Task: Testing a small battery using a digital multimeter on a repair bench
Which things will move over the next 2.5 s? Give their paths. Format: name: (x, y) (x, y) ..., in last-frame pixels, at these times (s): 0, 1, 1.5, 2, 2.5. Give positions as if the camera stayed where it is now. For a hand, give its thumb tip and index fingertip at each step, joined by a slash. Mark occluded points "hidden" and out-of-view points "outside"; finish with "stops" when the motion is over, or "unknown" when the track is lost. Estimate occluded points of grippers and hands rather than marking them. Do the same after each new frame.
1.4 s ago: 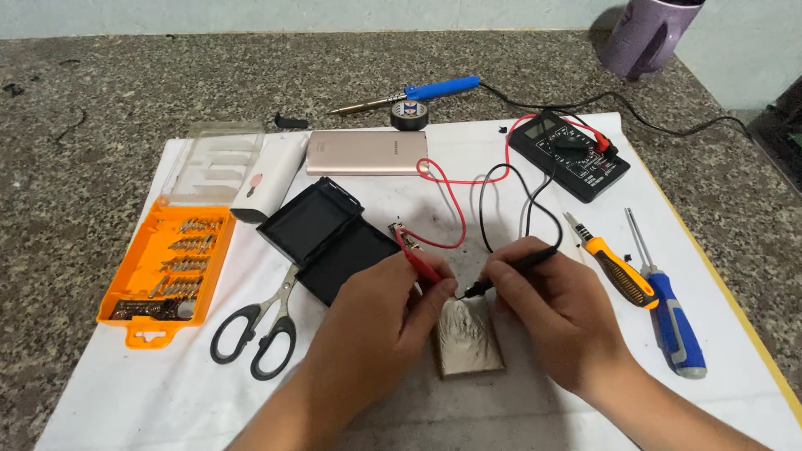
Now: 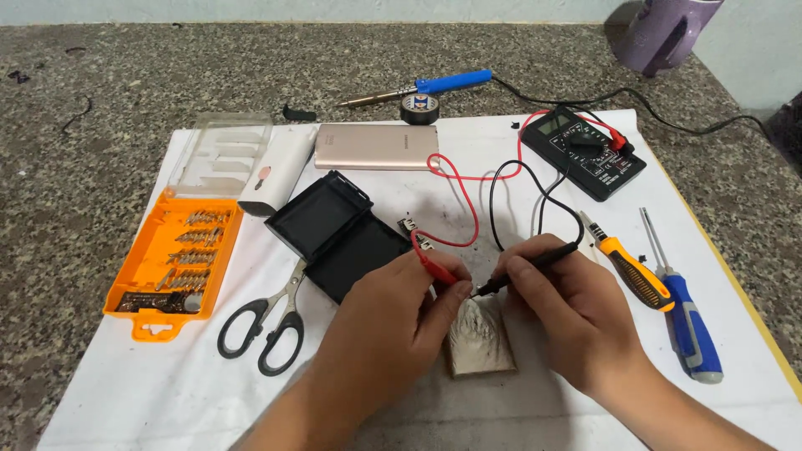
left hand: (465, 289)/(463, 286) (464, 291)/(464, 291) (468, 296)/(467, 292) (475, 301)/(476, 296) (475, 301)/(475, 297)
right hand: (517, 263)/(503, 276) (528, 254)/(511, 274) stops

